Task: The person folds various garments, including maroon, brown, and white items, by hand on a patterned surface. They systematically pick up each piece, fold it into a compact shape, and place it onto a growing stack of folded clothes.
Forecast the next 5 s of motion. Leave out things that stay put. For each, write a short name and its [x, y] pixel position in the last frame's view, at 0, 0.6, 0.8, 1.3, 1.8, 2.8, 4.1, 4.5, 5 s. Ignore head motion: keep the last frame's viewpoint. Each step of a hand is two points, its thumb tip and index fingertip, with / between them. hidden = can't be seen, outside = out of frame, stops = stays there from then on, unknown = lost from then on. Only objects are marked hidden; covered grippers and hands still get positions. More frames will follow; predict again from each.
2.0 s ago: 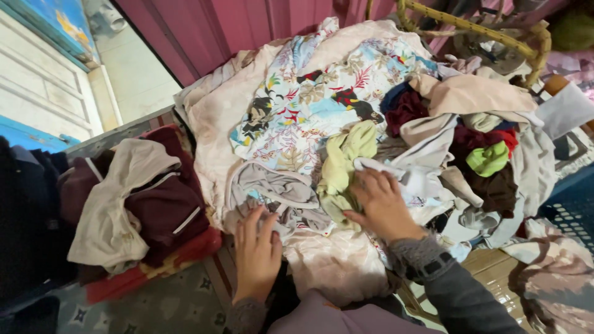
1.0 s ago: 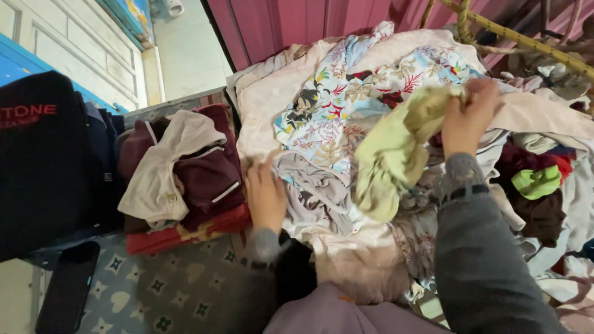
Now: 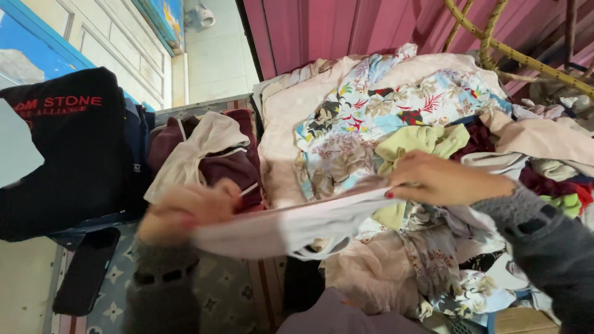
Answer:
pale gray underwear: [292, 227] [285, 237] [309, 247] [320, 127] [334, 171] [313, 183] [317, 199] [318, 187] [295, 88]
left hand: [204, 222]/[203, 229] [205, 225]/[184, 236] [197, 179]/[204, 174] [289, 190]/[301, 188] [326, 251]/[321, 254] [302, 242]/[305, 233] [312, 260]/[301, 248] [314, 261]/[303, 243] [234, 154]/[225, 140]
right hand: [395, 196]/[399, 195] [415, 212]/[412, 203] [427, 187]/[416, 187] [426, 143]/[410, 122] [384, 206]/[382, 194] [320, 244]/[313, 231] [318, 150]/[315, 152] [328, 135]/[321, 129] [318, 73]/[303, 54]

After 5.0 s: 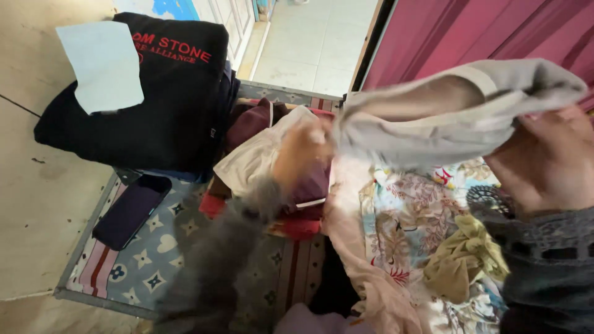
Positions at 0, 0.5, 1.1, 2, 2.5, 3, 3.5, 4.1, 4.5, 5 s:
pale gray underwear: [455, 116] [314, 155] [312, 132] [301, 149] [306, 150] [306, 144] [309, 136] stops
left hand: [335, 153]/[333, 136] [293, 99]/[288, 92] [290, 79]/[290, 70] [274, 105]/[280, 99] [276, 118]/[291, 97] [277, 115]/[289, 98] [278, 105]/[279, 87] [307, 141]/[311, 112] [266, 164]/[269, 117] [326, 198]/[325, 159]
right hand: [512, 115]/[500, 87] [328, 206]/[306, 193] [335, 191]/[313, 180] [334, 109]/[330, 105] [340, 119]/[339, 109] [339, 118]/[338, 101] [287, 213]/[281, 178] [303, 226]/[297, 188] [485, 240]/[491, 212] outside

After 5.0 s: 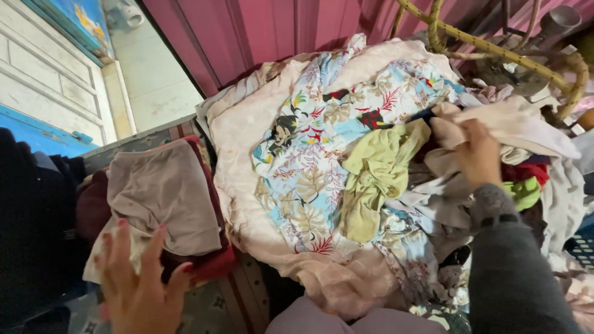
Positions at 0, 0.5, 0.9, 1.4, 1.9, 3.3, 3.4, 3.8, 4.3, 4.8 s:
maroon underwear: [427, 153] [427, 153] [438, 129] [339, 226] [303, 236] [362, 262] [363, 237] [203, 297] [208, 261] [263, 212]
peach sock: [497, 122] [312, 165] stops
cream sock: [445, 172] [445, 172] [448, 174] [387, 191] [424, 171] stops
left hand: [189, 264]/[161, 231] [254, 263]/[240, 229] [279, 258]/[272, 221] [329, 223]/[331, 207] [274, 230]/[283, 208] [275, 325]/[268, 309] [267, 291]/[264, 294] [203, 241]/[210, 227] [139, 261]/[134, 246] [151, 190]/[152, 191]
right hand: [463, 144]/[459, 125] [442, 160]/[454, 129] [442, 163]/[459, 146] [412, 187]/[401, 193] [324, 228]/[312, 207] [409, 143]/[433, 158] [416, 132]/[422, 147] [348, 187]/[326, 168] [313, 226]/[304, 210] [373, 146]/[358, 134]

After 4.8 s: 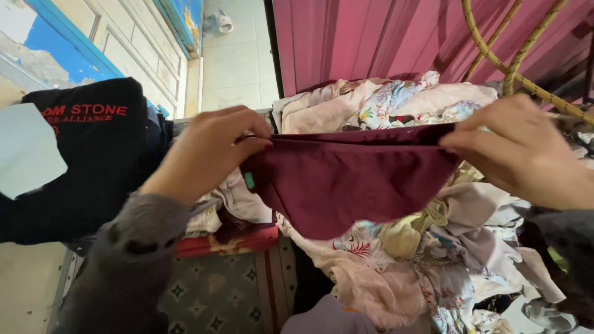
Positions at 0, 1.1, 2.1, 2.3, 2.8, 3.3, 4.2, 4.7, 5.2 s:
maroon underwear: [348, 181] [372, 200] [372, 194] [379, 199] [390, 198] [393, 200] [310, 192] [177, 191] [156, 170]
left hand: [263, 141]/[264, 142] [326, 174]/[332, 167] [328, 163]/[331, 155] [326, 169]/[330, 157] [363, 147]/[370, 139] [369, 154]/[346, 158] [252, 231]/[244, 216] [131, 143]/[126, 140] [140, 233]/[141, 223]
right hand: [456, 154]/[446, 138] [448, 244]/[434, 233] [351, 219]/[353, 205] [318, 252]/[312, 236] [410, 241]/[411, 225] [428, 229]/[446, 219] [381, 175]/[373, 158] [240, 210]/[238, 202] [200, 122]/[183, 120]

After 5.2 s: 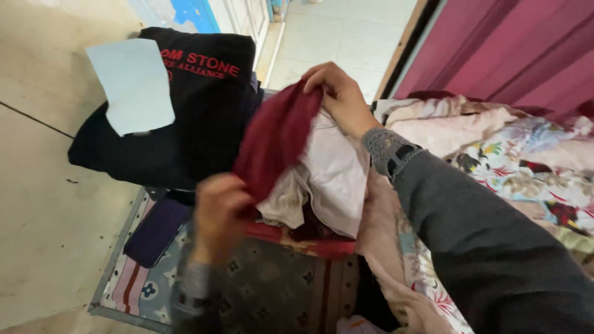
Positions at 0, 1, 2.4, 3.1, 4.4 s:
maroon underwear: [277, 144] [291, 168] [276, 161] [286, 149] [286, 149]
left hand: [241, 202]/[248, 194] [271, 212]/[260, 193] [248, 210]/[246, 198] [261, 202]/[256, 189] [296, 172]/[276, 145]
right hand: [320, 101]/[308, 95] [282, 126]/[301, 127] [269, 114]/[277, 110] [265, 136]/[255, 120] [296, 113]/[284, 87]

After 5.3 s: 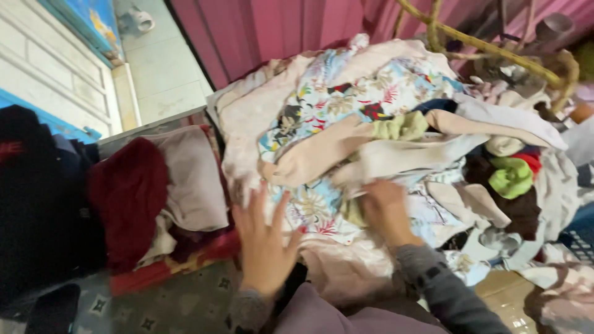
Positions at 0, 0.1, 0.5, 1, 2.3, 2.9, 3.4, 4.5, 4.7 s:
pale yellow-green garment: [399, 128] [399, 128] [399, 128] [391, 154] [328, 197] [334, 202] [336, 199] [343, 199] [341, 198]
cream sock: [394, 160] [357, 174] [354, 157] [354, 157] [354, 157] [354, 157] [354, 157] hidden hidden
peach sock: [473, 127] [473, 127] [473, 127] [473, 127] [447, 145] [396, 168] stops
navy blue garment: [436, 108] [436, 108] [436, 108] [436, 108] [436, 108] [431, 125] [417, 43] [360, 121] [360, 121]
bright red garment: [529, 162] [529, 162] [529, 162] [529, 162] [529, 162] [529, 162] [529, 162] outside [477, 131]
left hand: [301, 233]/[287, 193] [328, 240]/[322, 201] [354, 234]/[351, 202] [360, 218]/[355, 202] [282, 214]/[279, 197] [293, 213]/[288, 200] [296, 210]/[297, 190] [307, 216]/[307, 185] [304, 216]/[304, 185]
right hand: [360, 207]/[362, 194] [340, 231]/[336, 213] [450, 186]/[449, 172] [404, 141]/[399, 116] [368, 166]/[366, 159] [435, 137]/[431, 121] [472, 61]/[503, 33] outside [556, 59]/[543, 49]

